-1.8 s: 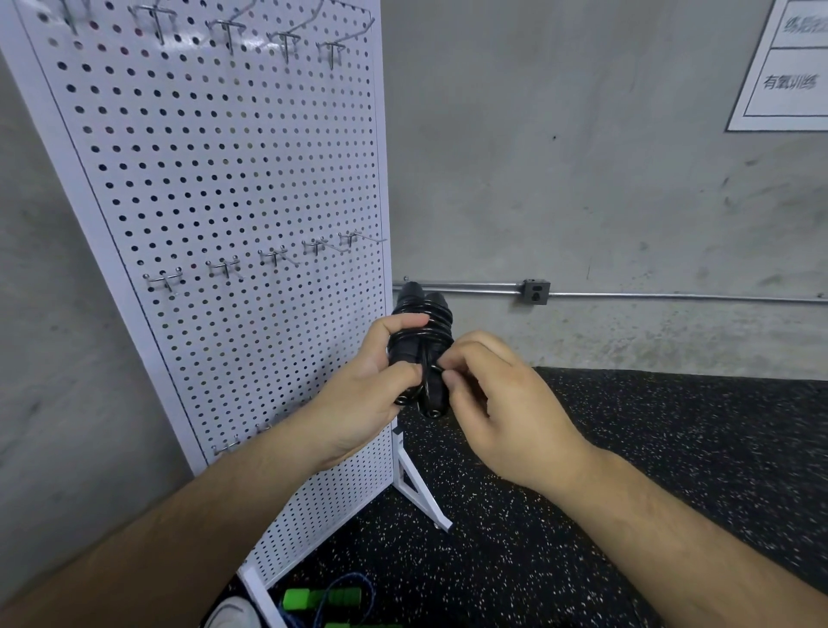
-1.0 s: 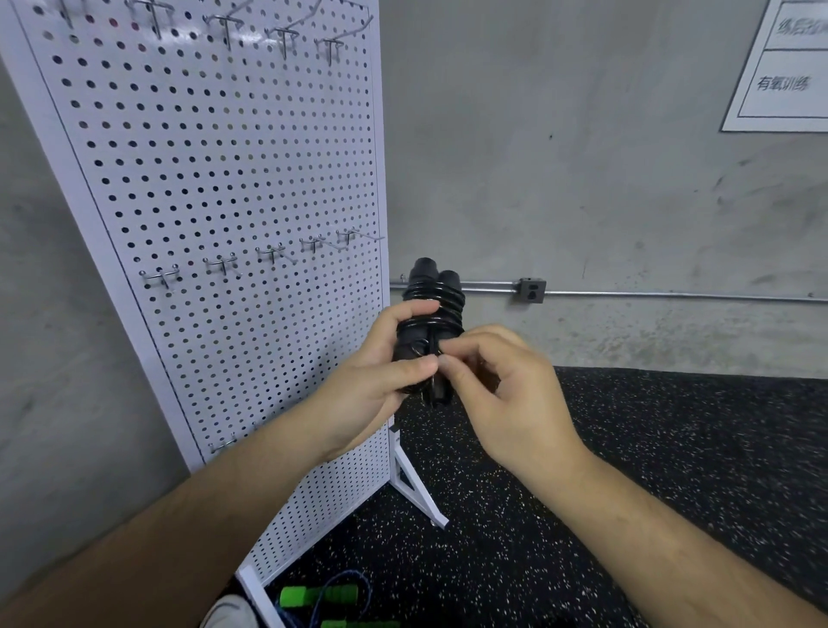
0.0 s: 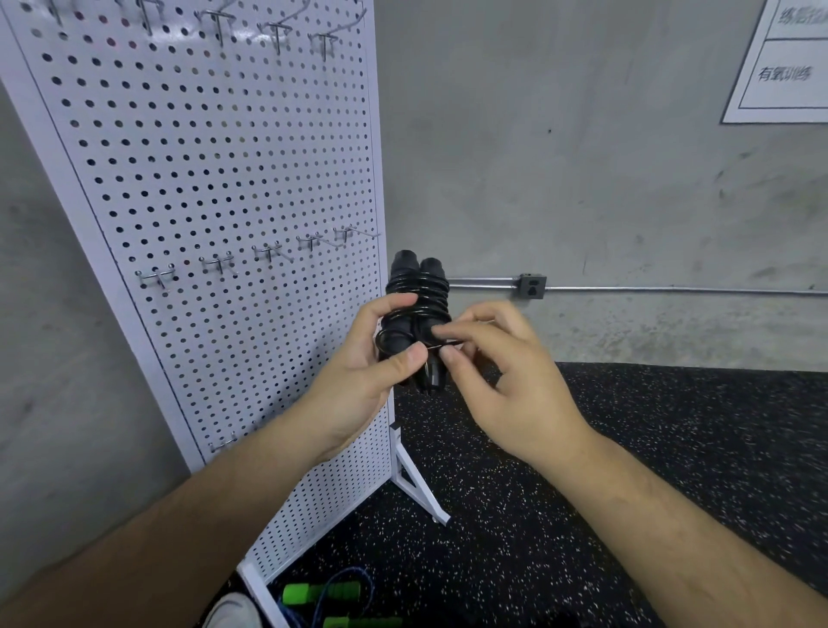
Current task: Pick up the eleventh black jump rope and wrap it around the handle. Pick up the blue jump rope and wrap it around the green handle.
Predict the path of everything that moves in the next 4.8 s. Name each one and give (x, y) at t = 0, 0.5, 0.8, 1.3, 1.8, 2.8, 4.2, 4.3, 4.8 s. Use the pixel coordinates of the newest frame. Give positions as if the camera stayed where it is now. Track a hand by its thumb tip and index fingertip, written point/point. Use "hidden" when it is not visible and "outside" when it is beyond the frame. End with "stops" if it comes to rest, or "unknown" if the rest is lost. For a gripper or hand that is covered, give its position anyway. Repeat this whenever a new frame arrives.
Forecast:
black jump rope: (417, 319) (425, 327) (427, 321) (436, 348) (432, 394) (426, 522) outside stops
left hand: (422, 355)/(418, 304) (439, 373)/(432, 313) (438, 366)/(431, 301) (449, 391)/(448, 330) (453, 434)/(450, 372) (420, 554)/(414, 480) outside outside outside/(440, 589)
right hand: (448, 351)/(439, 334) (443, 359)/(437, 357) (442, 347)/(433, 340) (422, 355)/(419, 336) (425, 371)/(434, 373) (427, 539)/(434, 483) outside outside outside

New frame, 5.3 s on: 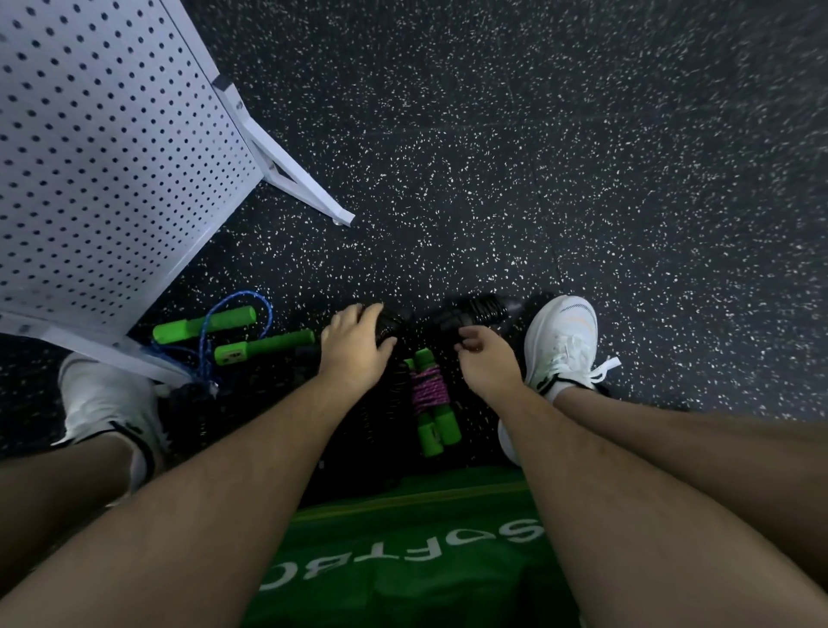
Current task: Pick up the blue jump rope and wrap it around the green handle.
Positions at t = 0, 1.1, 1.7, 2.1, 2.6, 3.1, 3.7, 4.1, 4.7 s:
blue jump rope with green handles: (232, 337) (232, 337) (230, 317) (246, 325) (251, 288) (156, 192) hidden hidden outside
left hand: (392, 333)/(374, 299) (332, 344)/(339, 344) (242, 338)/(240, 300) (250, 354)/(243, 312) (268, 321)/(242, 274) (186, 253)/(150, 173) unknown
right hand: (466, 355)/(458, 335) (337, 332)/(338, 326) (248, 340)/(248, 326) (268, 327)/(264, 315) (257, 306)/(233, 247) (193, 210)/(117, 105) unknown

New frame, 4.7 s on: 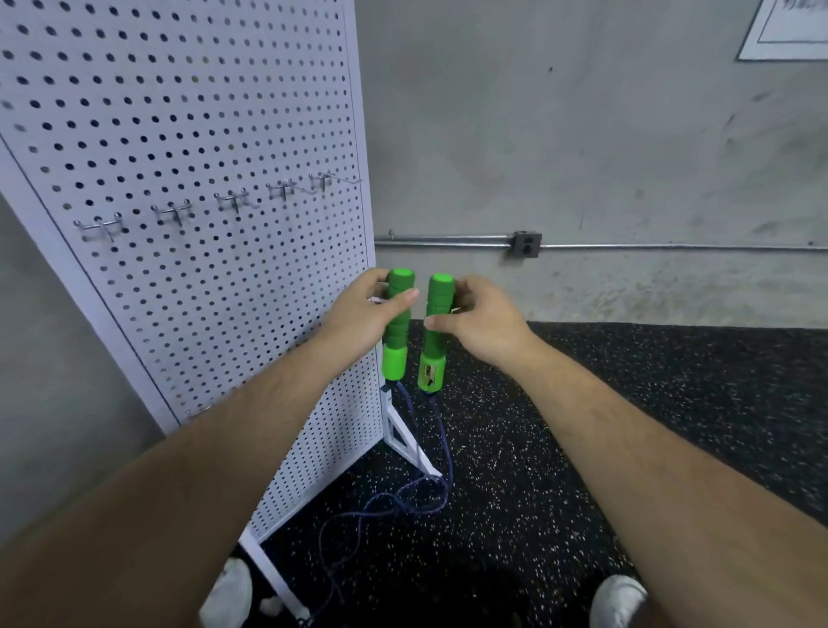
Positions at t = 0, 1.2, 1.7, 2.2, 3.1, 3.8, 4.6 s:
blue jump rope with green handles: (417, 330) (439, 312) (400, 284) (334, 304) (359, 348) (366, 357) (354, 359)
left hand: (417, 290)/(411, 283) (439, 353)/(417, 278) (398, 323)/(405, 225) (358, 343)/(354, 251) (347, 374)/(372, 293) (367, 382)/(379, 304) (373, 379)/(362, 366)
right hand: (422, 322)/(441, 293) (441, 288)/(455, 286) (367, 397)/(365, 351) (377, 359)/(373, 380) (393, 344)/(414, 353) (401, 341)/(425, 348) (407, 306)/(396, 328)

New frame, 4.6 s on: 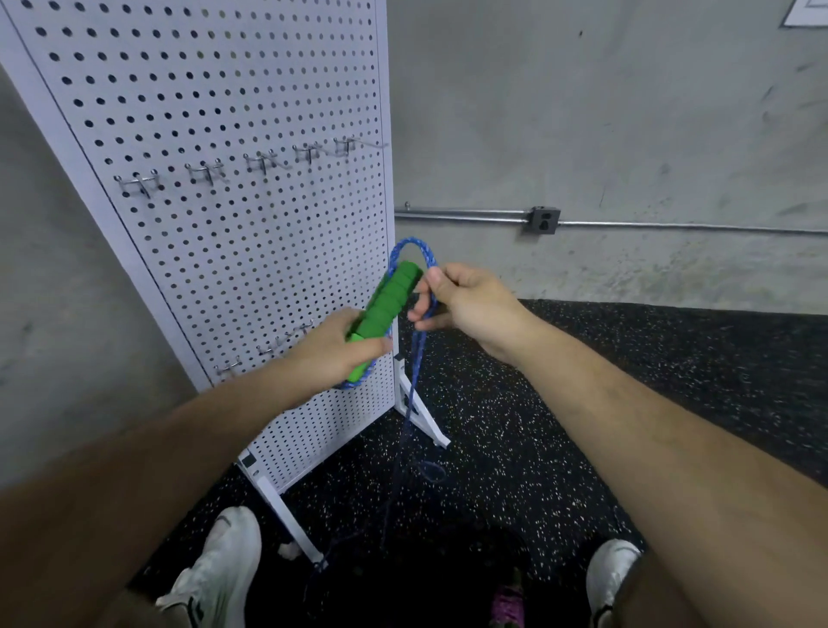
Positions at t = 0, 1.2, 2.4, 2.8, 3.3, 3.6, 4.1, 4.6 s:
blue jump rope with green handles: (379, 317) (397, 291) (416, 310) (400, 325) (435, 330) (417, 281) (399, 311) (439, 320)
left hand: (394, 339)/(383, 328) (413, 309)/(411, 310) (400, 335)/(410, 284) (385, 340)/(406, 284) (408, 353)/(436, 298) (393, 311)/(405, 247) (372, 333)/(395, 280) (409, 339)/(436, 283)
right hand: (430, 270)/(419, 290) (442, 250)/(435, 251) (486, 329)/(452, 269) (458, 316)/(466, 325) (474, 281)/(460, 284) (439, 320)/(428, 342) (449, 297)/(454, 313) (473, 308)/(456, 307)

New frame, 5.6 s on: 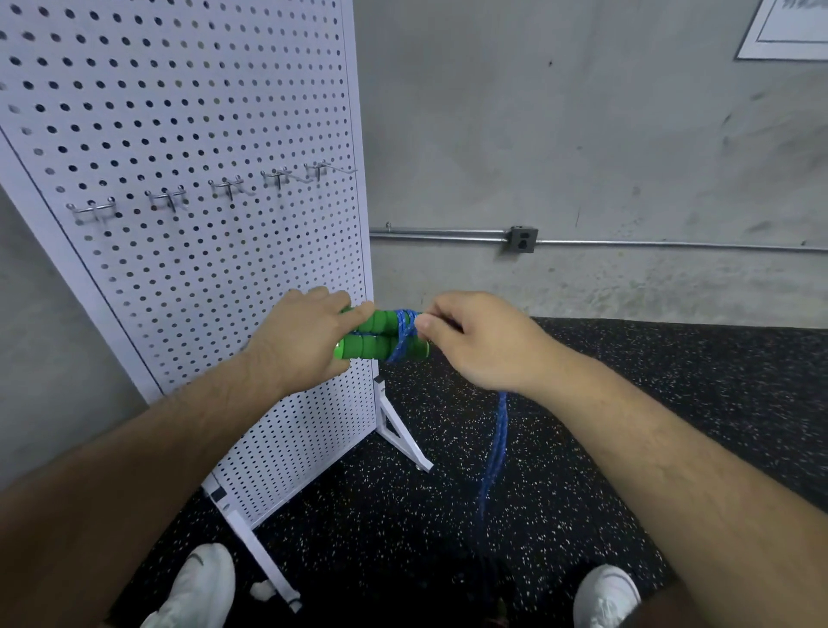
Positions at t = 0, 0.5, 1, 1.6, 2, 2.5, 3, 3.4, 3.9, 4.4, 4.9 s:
blue jump rope with green handles: (375, 335) (419, 359) (377, 308) (404, 368) (429, 339) (403, 330) (415, 372) (433, 343) (361, 327) (408, 385) (417, 316)
left hand: (352, 356)/(372, 300) (388, 374)/(416, 317) (347, 339)/(360, 280) (377, 385)/(402, 329) (390, 367)/(412, 302) (365, 362)/(378, 303) (378, 395)/(403, 338) (397, 370)/(418, 310) (336, 349)/(343, 307) (374, 404)/(382, 365) (400, 356)/(404, 304)
right hand: (420, 318)/(429, 338) (449, 305)/(448, 313) (389, 356)/(397, 389) (436, 317)/(439, 327) (450, 359)/(443, 370) (384, 378)/(392, 416) (434, 323)/(438, 333) (439, 354)/(440, 368) (336, 402)/(345, 426) (403, 314)/(405, 326) (418, 344)/(414, 360)

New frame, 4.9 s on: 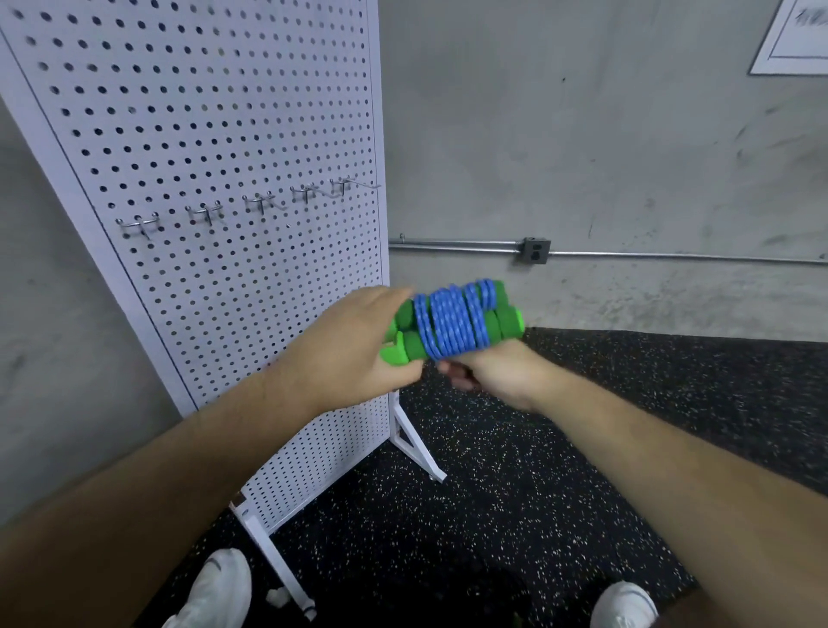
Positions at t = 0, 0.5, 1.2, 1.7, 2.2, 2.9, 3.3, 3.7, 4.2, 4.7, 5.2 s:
blue jump rope with green handles: (440, 325) (379, 275) (390, 285) (395, 284) (398, 285) (392, 292) (393, 297) (400, 296) (405, 328) (395, 324) (399, 357)
left hand: (424, 363)/(428, 313) (388, 280)/(389, 259) (380, 323)/(398, 253) (403, 315)/(400, 253) (406, 319)/(408, 256) (395, 330)/(406, 262) (383, 327)/(412, 265) (408, 331)/(423, 261) (421, 369)/(429, 330) (415, 336)/(411, 278) (412, 339)/(405, 317)
right hand: (440, 352)/(437, 368) (406, 309)/(417, 313) (421, 289)/(422, 247) (437, 295)/(427, 285) (420, 299)/(416, 299) (399, 308)/(410, 285) (397, 322)/(388, 295) (416, 313)/(408, 304) (407, 317)/(392, 313) (407, 314)/(405, 287) (401, 305)/(404, 286)

